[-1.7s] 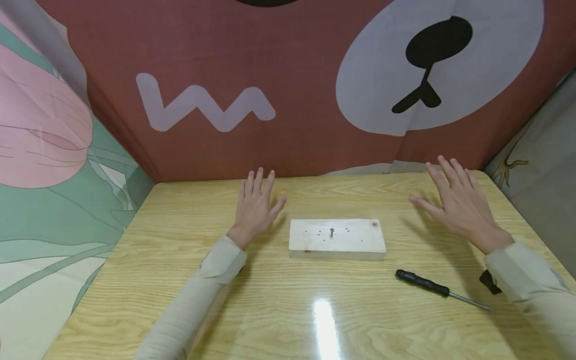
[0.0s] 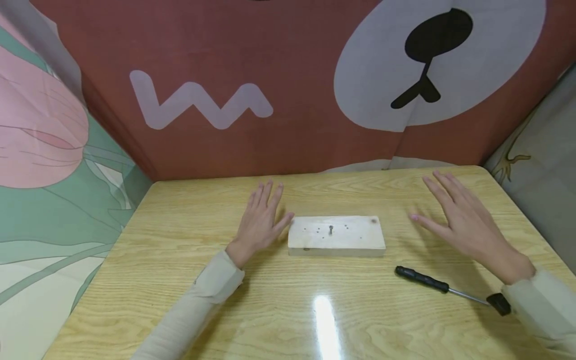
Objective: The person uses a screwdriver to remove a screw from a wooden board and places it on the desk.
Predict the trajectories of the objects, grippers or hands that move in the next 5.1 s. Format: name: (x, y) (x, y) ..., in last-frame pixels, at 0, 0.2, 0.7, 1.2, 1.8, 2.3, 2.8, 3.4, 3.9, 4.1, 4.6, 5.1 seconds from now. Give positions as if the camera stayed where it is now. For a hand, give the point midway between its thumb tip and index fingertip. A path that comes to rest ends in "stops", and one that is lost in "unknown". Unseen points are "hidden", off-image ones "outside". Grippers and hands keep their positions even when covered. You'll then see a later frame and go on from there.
right hand: (422, 198) (422, 203) (424, 211) (424, 221) (421, 232) (417, 243) (415, 254) (413, 269) (413, 276) (412, 276) (412, 279) (412, 281)

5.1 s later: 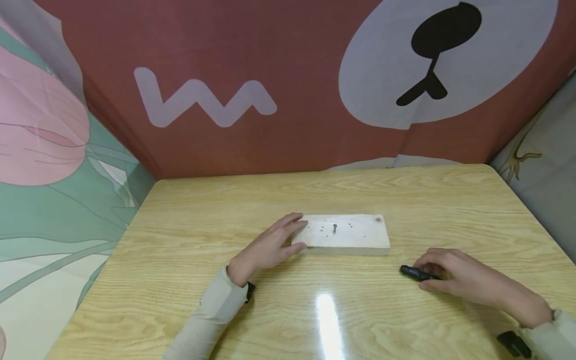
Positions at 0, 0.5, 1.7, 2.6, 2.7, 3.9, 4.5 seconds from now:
black-handled screwdriver: (440, 281) (438, 274) (426, 250) (412, 226) (409, 224) (370, 203) (353, 196)
right hand: (417, 281) (417, 271) (413, 242) (403, 219) (400, 216) (368, 196) (354, 188)

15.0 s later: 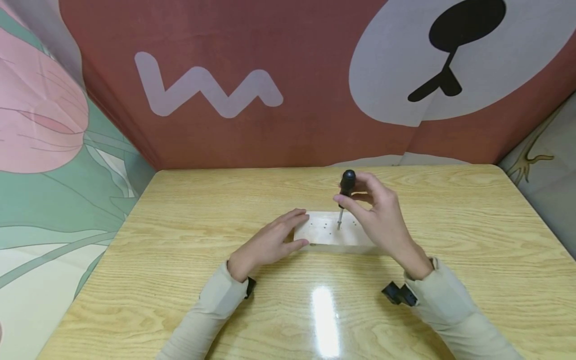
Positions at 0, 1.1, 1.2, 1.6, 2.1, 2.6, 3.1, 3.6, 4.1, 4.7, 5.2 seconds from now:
black-handled screwdriver: (345, 195) (347, 195) (346, 195) (347, 193) (347, 195) (344, 193) (345, 193) (344, 194) (350, 194) (365, 193) (380, 193)
right hand: (342, 190) (342, 188) (342, 188) (346, 186) (341, 187) (344, 190) (344, 190) (344, 191) (350, 191) (367, 192) (382, 193)

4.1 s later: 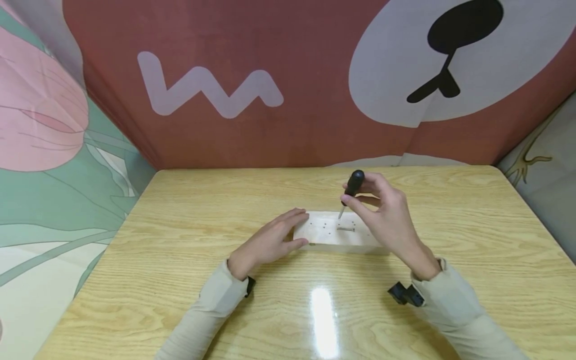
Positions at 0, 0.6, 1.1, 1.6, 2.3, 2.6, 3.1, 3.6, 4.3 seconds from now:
black-handled screwdriver: (349, 194) (364, 193) (379, 193) (395, 195) (415, 202) (419, 204) (422, 206) (427, 207) (428, 207)
left hand: (312, 228) (316, 221) (325, 217) (335, 216) (347, 220) (349, 222) (353, 226) (355, 230) (356, 233)
right hand: (350, 191) (366, 192) (381, 193) (396, 195) (418, 205) (423, 207) (426, 209) (430, 210) (432, 210)

